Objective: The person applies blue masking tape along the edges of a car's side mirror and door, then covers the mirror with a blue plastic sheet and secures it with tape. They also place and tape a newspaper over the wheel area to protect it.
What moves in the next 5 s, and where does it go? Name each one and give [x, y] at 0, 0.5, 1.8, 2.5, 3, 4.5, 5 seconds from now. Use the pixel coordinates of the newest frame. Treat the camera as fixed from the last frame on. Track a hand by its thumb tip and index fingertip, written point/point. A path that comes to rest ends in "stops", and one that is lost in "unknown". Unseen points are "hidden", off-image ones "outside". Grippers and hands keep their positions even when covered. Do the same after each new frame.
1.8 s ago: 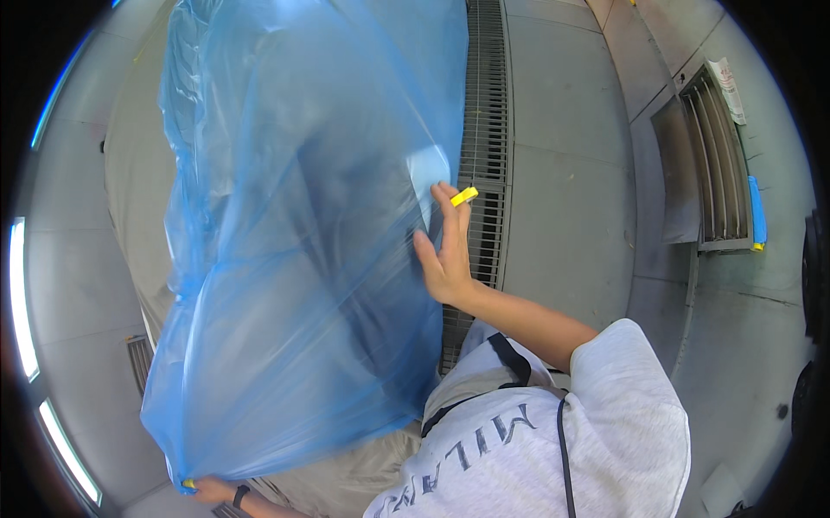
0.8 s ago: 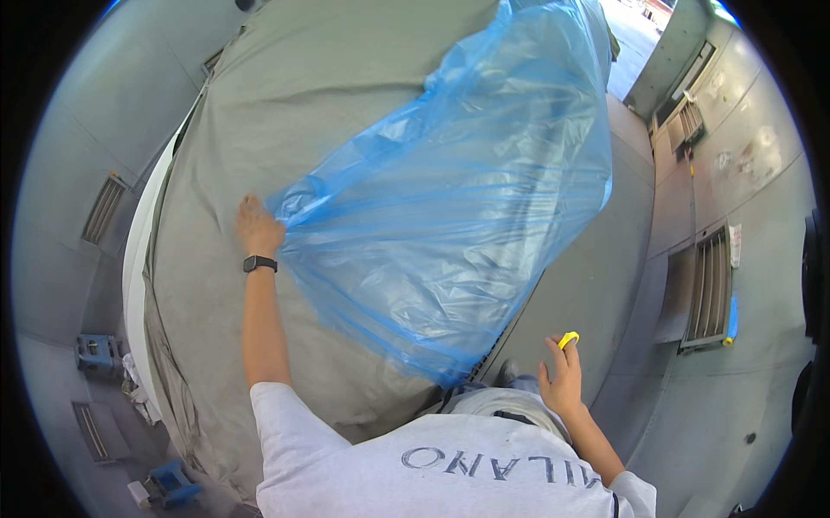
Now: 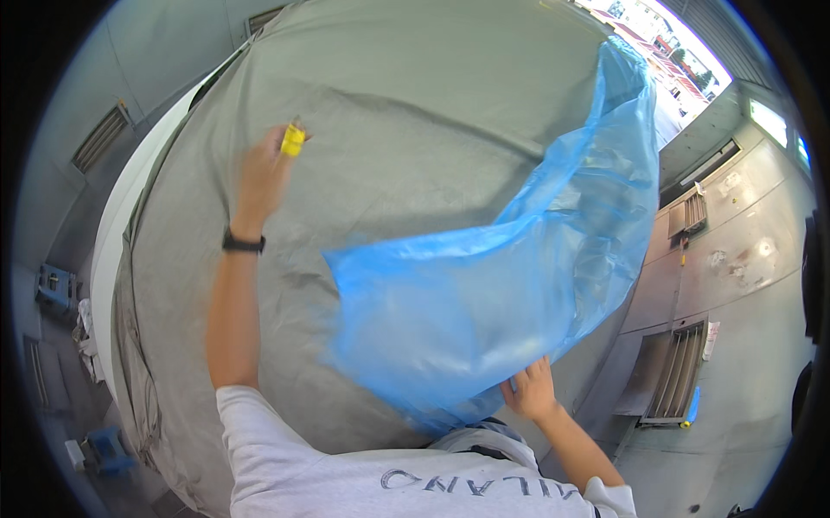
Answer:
blue plastic sheet: [512, 278] [513, 264] [478, 257] [501, 200] stops
yellow masking tape roll: [521, 367] [488, 330] [478, 258] [476, 217] [475, 215] [529, 424] hidden
left hand: [303, 149]/[305, 139] [347, 222]/[343, 220] [276, 166]/[275, 161] [256, 118]/[252, 112] [311, 132]/[286, 111] [456, 206]/[467, 168] [405, 411]/[417, 394]
right hand: [507, 379]/[505, 355] [474, 368]/[461, 343] [478, 291]/[450, 261] [469, 236]/[442, 210] [468, 232]/[442, 207] [512, 435]/[515, 433] [527, 472]/[527, 471]

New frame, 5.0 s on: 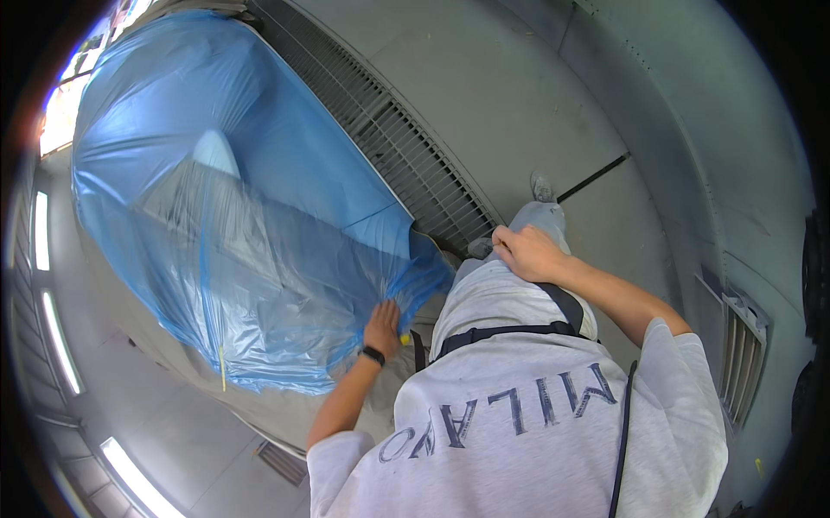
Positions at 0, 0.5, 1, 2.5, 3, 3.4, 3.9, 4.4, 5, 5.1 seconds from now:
newspaper sheet with red picture: hidden hidden hidden hidden outside outside outside outside [420, 39] [407, 61]
left hand: [400, 331]/[394, 307] [469, 338]/[465, 333] [459, 264]/[455, 269] [403, 52]/[401, 54] outside outside [511, 66]/[527, 84] [360, 38]/[339, 34] [469, 35]/[423, 23] [466, 48]/[414, 39]
right hand: [501, 245]/[504, 240] [576, 144]/[566, 130] [572, 169]/[568, 164] unknown

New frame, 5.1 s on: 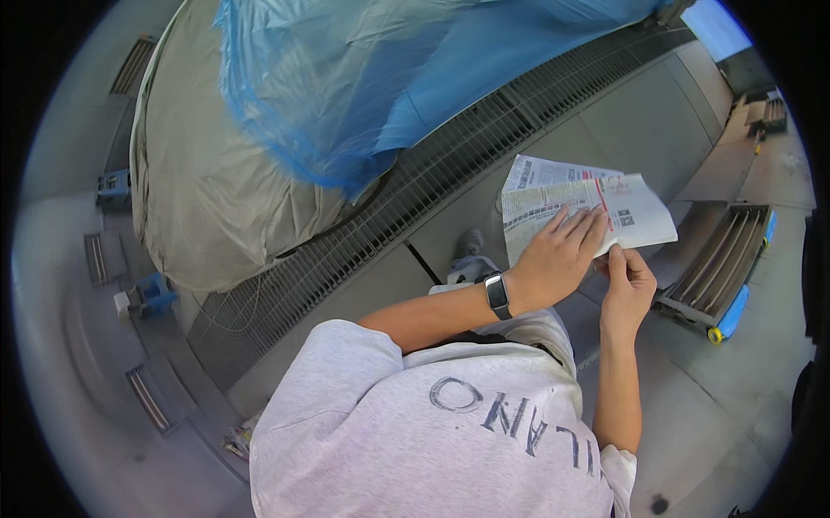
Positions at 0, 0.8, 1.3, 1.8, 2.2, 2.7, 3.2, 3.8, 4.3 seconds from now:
yellow masking tape roll: hidden hidden [718, 343] [689, 373] [656, 402] [599, 439] [628, 479] hidden hidden
newspaper sheet with red picture: [584, 207] [615, 209] [681, 248] [671, 274] [611, 251] [643, 265] [671, 300] [736, 494] outside
black-and-white newspaper sheet: hidden [551, 123] [530, 107] [609, 87] outside [773, 211] [729, 223] [763, 246] [763, 246]
left hand: [588, 255]/[603, 215] [486, 146]/[469, 136] [376, 15]/[367, 11] outside unknown
right hand: [615, 248]/[604, 249] [695, 264]/[692, 252] [716, 321]/[708, 320] [663, 349]/[655, 347] [626, 409]/[619, 406] [596, 427]/[597, 423] [635, 449]/[631, 460] unknown

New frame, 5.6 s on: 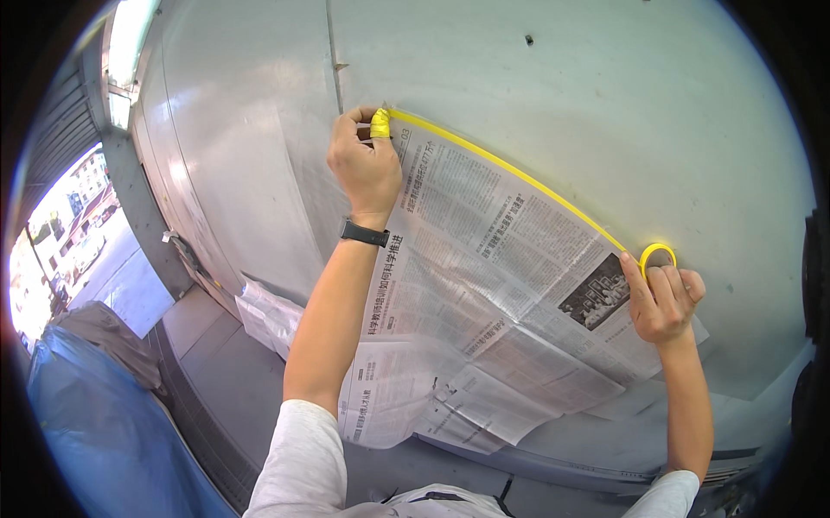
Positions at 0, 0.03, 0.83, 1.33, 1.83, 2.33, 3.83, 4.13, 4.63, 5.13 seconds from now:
yellow masking tape roll: [658, 260] [657, 260] [654, 261] [707, 316] [721, 348] [704, 378] [396, 207] [398, 206] stops
newspaper sheet with red picture: [486, 291] [486, 290] [543, 311] [585, 324] [586, 323] [519, 296] [451, 341] [452, 342] [459, 330] [449, 331]
left hand: [384, 116]/[379, 115] [383, 115]/[379, 114] [434, 138]/[398, 99] [596, 274]/[590, 202] [650, 348]/[683, 294] [624, 317]/[643, 264] [380, 334]/[377, 336] [378, 334]/[377, 336] [378, 336]/[372, 337] [380, 330]/[369, 327]
right hand: [646, 271]/[629, 253] [645, 270]/[628, 252] [643, 273]/[624, 246] [687, 323]/[694, 299] [706, 343]/[708, 343] [684, 399]/[690, 383] [417, 223]/[389, 236] [417, 218]/[392, 235] stops

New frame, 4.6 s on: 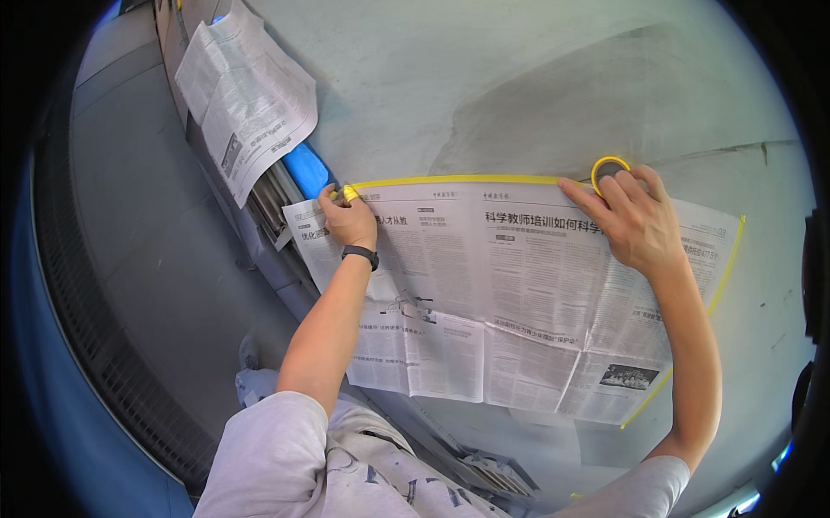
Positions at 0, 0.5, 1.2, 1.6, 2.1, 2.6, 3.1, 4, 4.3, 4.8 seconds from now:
yellow masking tape roll: [611, 175] [609, 174] [598, 172] [756, 220] [755, 220] [775, 229] [760, 211] [599, 468] outside outside
newspaper sheet with red picture: [512, 298] [514, 300] [550, 300] [585, 296] [591, 304] [594, 307] [589, 300] [538, 384] [512, 458] outside
left hand: [348, 192]/[338, 188] [372, 198]/[355, 182] [533, 244]/[532, 183] [534, 242]/[534, 182] [668, 278]/[694, 217] [692, 282]/[725, 225] [563, 278]/[595, 235] [416, 242]/[435, 213] [366, 393]/[373, 385] [315, 511]/[311, 510]
right hand: [611, 203]/[569, 179] [607, 201]/[573, 182] [604, 204]/[575, 180] [738, 226]/[741, 217] [741, 226]/[740, 230] [755, 224]/[760, 206] [735, 219]/[736, 216] [585, 493]/[593, 492] outside outside

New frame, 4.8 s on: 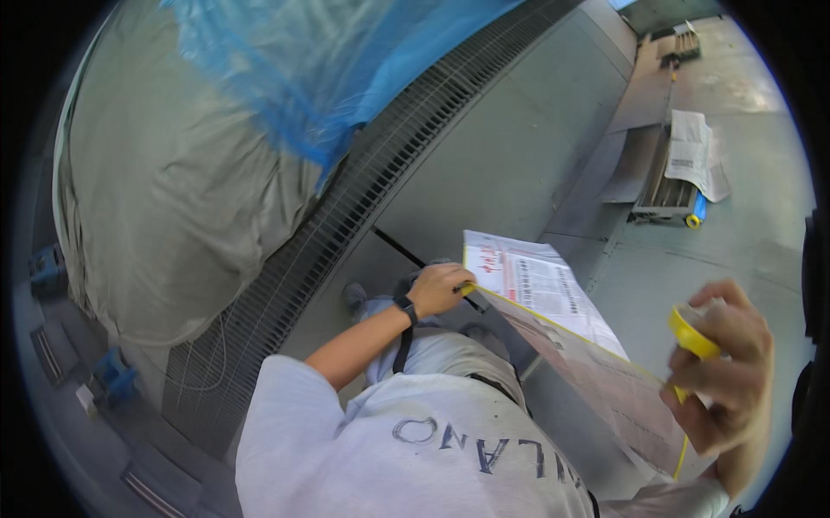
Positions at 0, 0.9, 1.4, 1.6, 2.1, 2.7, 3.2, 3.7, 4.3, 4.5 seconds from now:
yellow masking tape roll: [695, 333] [403, 173] [401, 143] [389, 150] [384, 130] [368, 139] [364, 157] [376, 154] [369, 134] [365, 134]
newspaper sheet with red picture: [577, 343] [346, 262] [362, 192] [371, 179] [375, 155] [362, 174] [387, 187] [373, 167] [364, 167] [357, 171]
left hand: [468, 291]/[471, 285] [253, 333]/[238, 323] [323, 180]/[318, 174] [313, 164]/[307, 156] [341, 143]/[347, 131] [338, 142]/[342, 131] [363, 192]/[367, 178] [343, 139]/[340, 130] [369, 151]/[371, 140] [359, 148]/[359, 135]
right hand: [669, 399]/[681, 391] [407, 198]/[403, 192] [386, 175]/[388, 148] [383, 171]/[387, 165] [377, 136]/[377, 136] [367, 145]/[361, 149] [367, 160]/[361, 168] [385, 169]/[372, 167] [359, 140]/[360, 138] [354, 138]/[354, 137]

